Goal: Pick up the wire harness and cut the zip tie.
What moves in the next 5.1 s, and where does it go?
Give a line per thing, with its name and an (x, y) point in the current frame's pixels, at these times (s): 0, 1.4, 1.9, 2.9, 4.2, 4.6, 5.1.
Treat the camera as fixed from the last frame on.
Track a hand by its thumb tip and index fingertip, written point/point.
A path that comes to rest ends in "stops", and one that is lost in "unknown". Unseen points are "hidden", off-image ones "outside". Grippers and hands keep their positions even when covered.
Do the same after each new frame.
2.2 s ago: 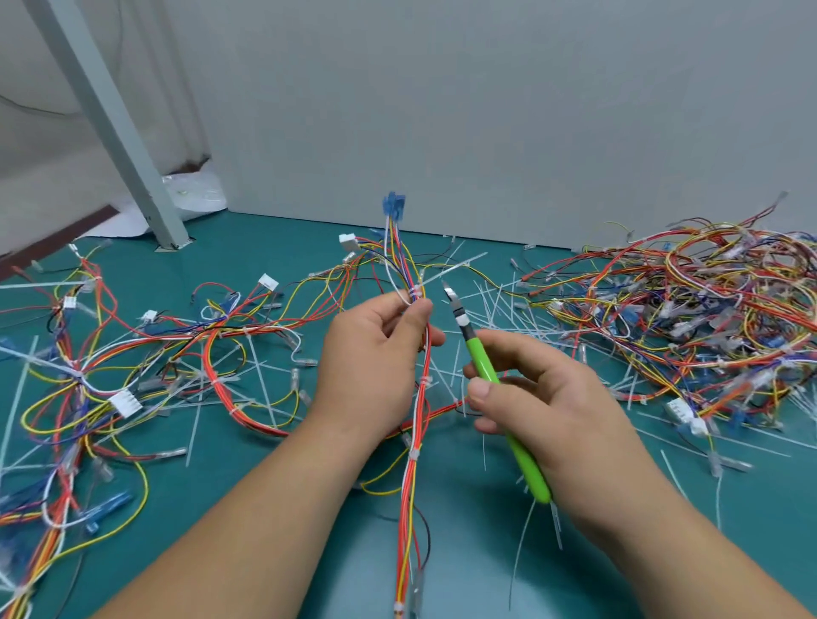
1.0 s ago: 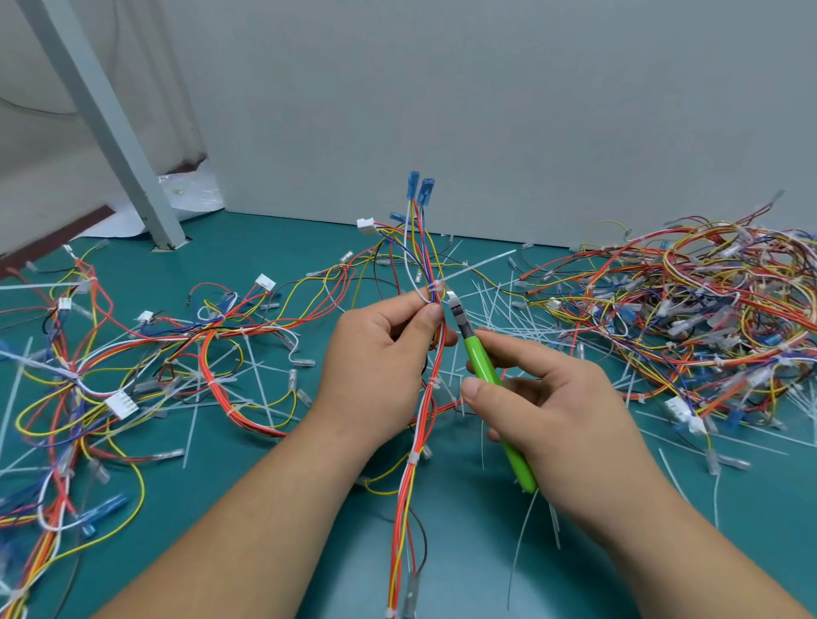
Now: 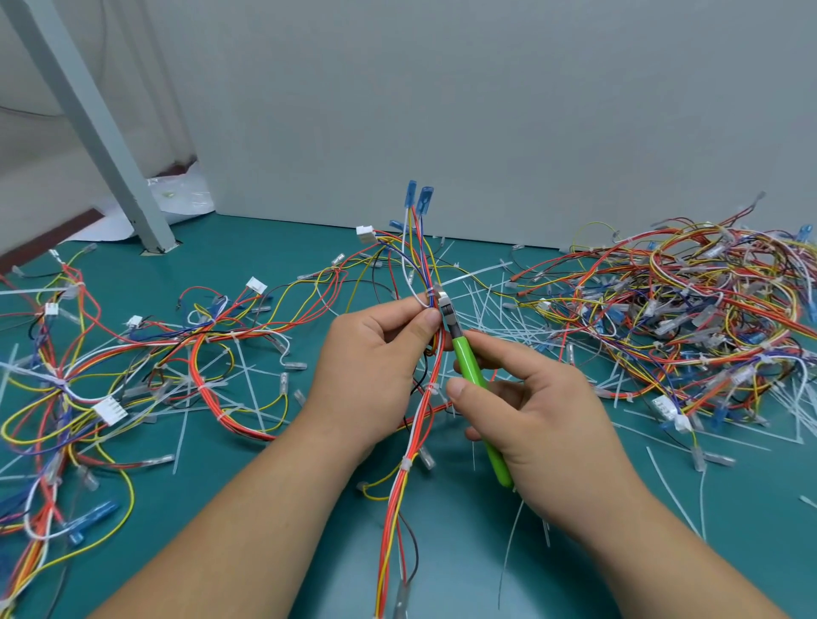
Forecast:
green-handled wire cutters: (475, 383) (483, 272) (530, 158) (536, 114) (577, 379) (562, 304) (681, 235)
multicolored wire harness: (423, 398) (429, 372) (424, 308) (345, 236) hidden hidden hidden
branched multicolored wire harness: (179, 342) (179, 342) (179, 342) (179, 342) (207, 340) (204, 343) (200, 340)
left hand: (437, 309)/(461, 305) (384, 286)/(384, 240) (393, 261)/(437, 300) (391, 284)/(410, 283) (452, 370)/(444, 373) (424, 319)/(428, 316) (411, 330)/(416, 306)
right hand: (448, 386)/(444, 336) (464, 297)/(432, 255) (531, 162)/(480, 142) (522, 101)/(499, 92) (526, 360)/(529, 362) (538, 281)/(515, 285) (647, 205)/(656, 217)

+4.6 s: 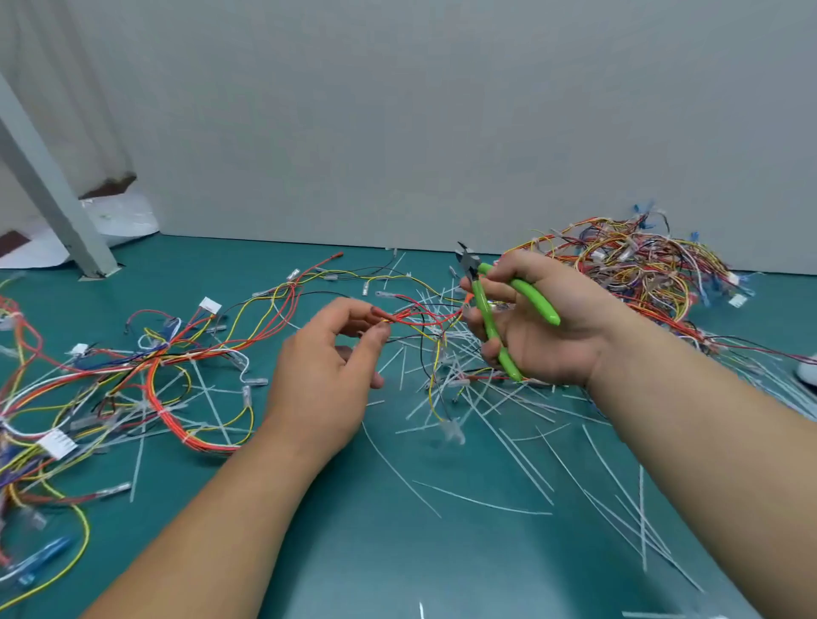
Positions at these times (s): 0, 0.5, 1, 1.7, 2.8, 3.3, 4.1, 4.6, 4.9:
green-handled wire cutters: (500, 304) (594, 239) (441, 244) (443, 238) (484, 304) (374, 341) (403, 283) (397, 287) (330, 279)
branched multicolored wire harness: (160, 364) (154, 362) (145, 368) (143, 367) (168, 357) (192, 351) (139, 369) (155, 393) (155, 392)
left hand: (379, 326)/(382, 322) (367, 337)/(371, 314) (341, 357)/(339, 345) (341, 347)/(338, 339) (322, 312)/(303, 323) (347, 319)/(341, 299) (229, 285)/(239, 285) (299, 333)/(266, 330) (286, 355)/(271, 331)
right hand: (478, 285)/(459, 290) (566, 214)/(573, 224) (428, 256)/(425, 246) (425, 247)/(441, 255) (469, 307)/(460, 258) (356, 369)/(326, 293) (382, 295)/(356, 264) (369, 280)/(364, 278) (289, 288)/(312, 288)

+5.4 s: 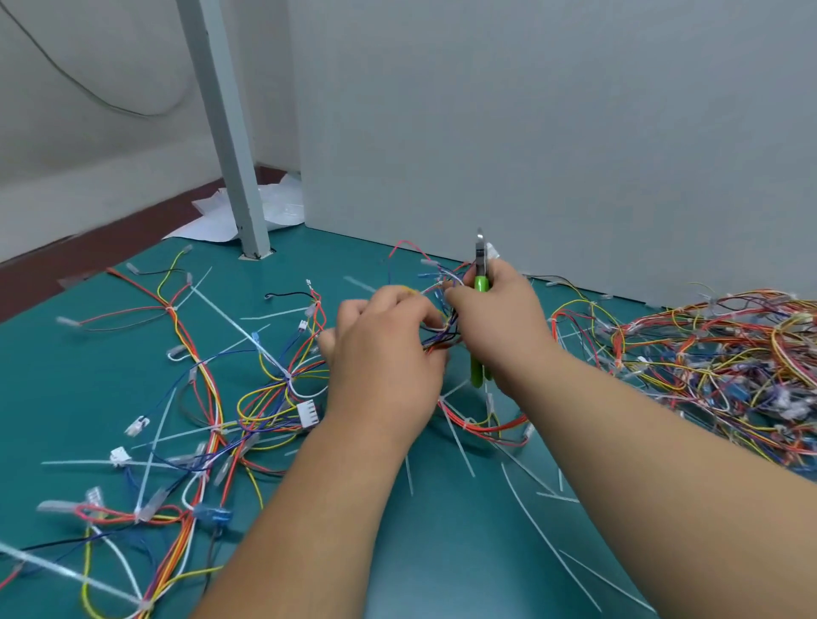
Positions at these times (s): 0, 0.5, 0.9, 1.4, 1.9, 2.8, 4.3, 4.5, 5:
green-handled wire cutters: (481, 294) (518, 309) (569, 295) (562, 320) (506, 369) (551, 342) (602, 354) (604, 354) (560, 367)
branched multicolored wire harness: (306, 376) (308, 373) (319, 369) (333, 369) (335, 370) (446, 341) (422, 274) (428, 270) (401, 274)
left hand: (450, 346)/(441, 318) (440, 301)/(417, 323) (462, 312)/(444, 320) (473, 331)/(455, 341) (462, 341)/(490, 301) (484, 332)/(465, 305) (462, 319)/(429, 265) (456, 373)/(446, 356) (481, 279)/(483, 300)
right hand: (454, 288)/(463, 290) (483, 304)/(485, 288) (541, 274)/(550, 255) (534, 280)/(542, 267) (468, 331)/(457, 334) (528, 279)/(540, 282) (589, 286)/(603, 287) (574, 293)/(589, 283) (513, 344)/(519, 336)

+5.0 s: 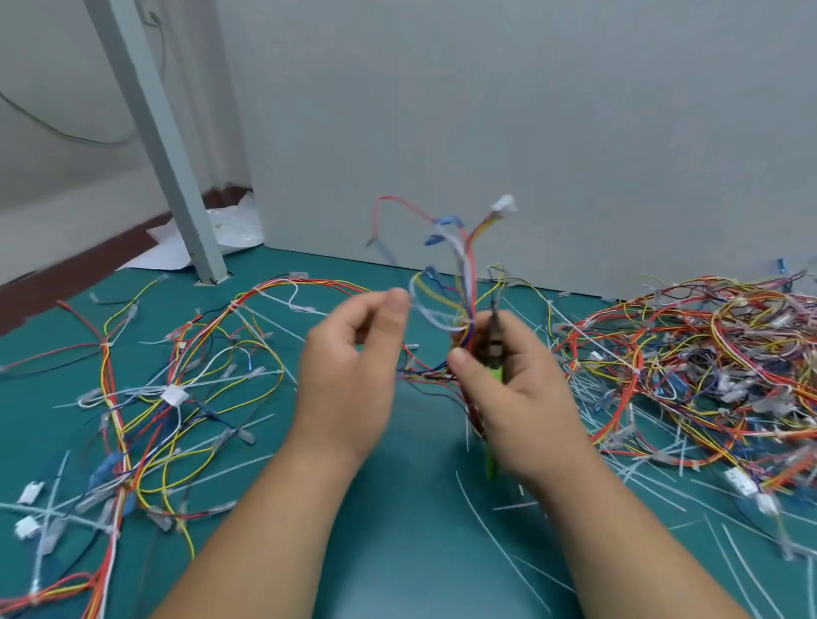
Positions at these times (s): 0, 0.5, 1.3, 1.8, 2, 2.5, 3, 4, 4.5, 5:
green-handled wire cutters: (494, 373) (503, 396) (568, 420) (521, 453) (519, 450) (517, 446) (555, 424) (577, 412) (566, 423) (560, 427)
branched multicolored wire harness: (332, 294) (333, 305) (352, 313) (349, 319) (347, 317) (346, 318) (351, 318) (334, 319) (349, 313) (353, 314)
left hand: (404, 294)/(417, 312) (408, 321)/(408, 319) (432, 326)/(421, 357) (469, 367)/(453, 364) (424, 363)/(438, 355) (438, 356)/(433, 365) (451, 363)/(461, 349) (483, 375)/(490, 309) (425, 346)/(423, 312) (465, 336)/(498, 407)
right hand: (449, 354)/(454, 346) (455, 378)/(454, 370) (568, 432)/(497, 377) (518, 481)/(438, 402) (521, 490)/(434, 413) (531, 481)/(435, 409) (571, 428)/(484, 364) (595, 442)/(503, 363) (563, 457)/(500, 364) (553, 470)/(487, 375)

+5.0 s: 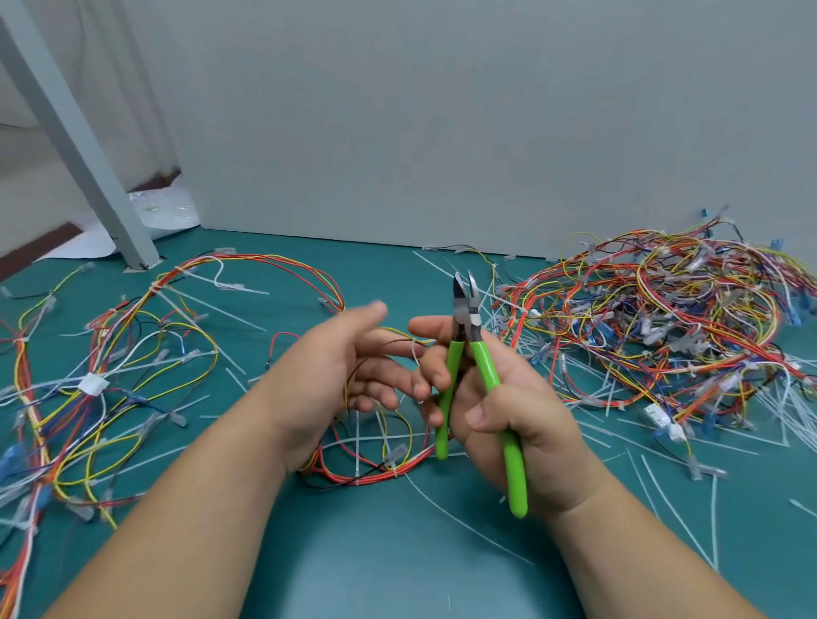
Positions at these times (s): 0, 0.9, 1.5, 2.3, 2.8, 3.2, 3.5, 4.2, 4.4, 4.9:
green-handled wire cutters: (475, 376) (466, 401) (432, 407) (439, 393) (433, 397) (437, 395) (434, 396) (432, 397) (431, 396) (544, 340)
left hand: (385, 297)/(425, 365) (364, 302)/(377, 290) (371, 309)/(369, 297) (395, 316)/(394, 312) (394, 311)/(393, 305) (410, 324)/(410, 318) (400, 316)/(396, 313) (397, 316)/(396, 312) (396, 317)/(395, 312) (317, 295)/(314, 294)
right hand: (466, 417)/(408, 334) (435, 398)/(392, 339) (412, 410)/(379, 378) (406, 404)/(398, 367) (402, 413)/(386, 367) (406, 406)/(390, 362) (399, 410)/(390, 360) (407, 405)/(392, 375) (409, 402)/(394, 383) (507, 350)/(520, 314)

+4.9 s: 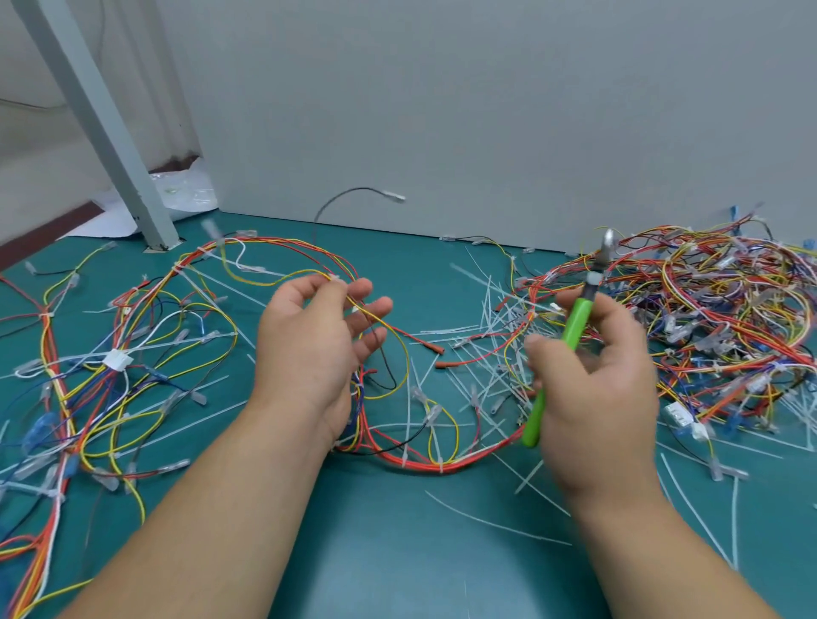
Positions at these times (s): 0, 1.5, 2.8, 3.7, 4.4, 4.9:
green-handled wire cutters: (572, 332) (509, 361) (463, 389) (498, 365) (488, 395) (588, 394)
left hand: (339, 279)/(337, 278) (375, 353)/(345, 378) (373, 326)/(408, 281) (426, 320)/(426, 324) (400, 301)/(409, 312) (382, 292)/(389, 300)
right hand: (534, 341)/(547, 305) (481, 389)/(465, 297) (439, 430)/(415, 329) (474, 384)/(449, 310) (491, 349)/(431, 358) (548, 329)/(450, 342)

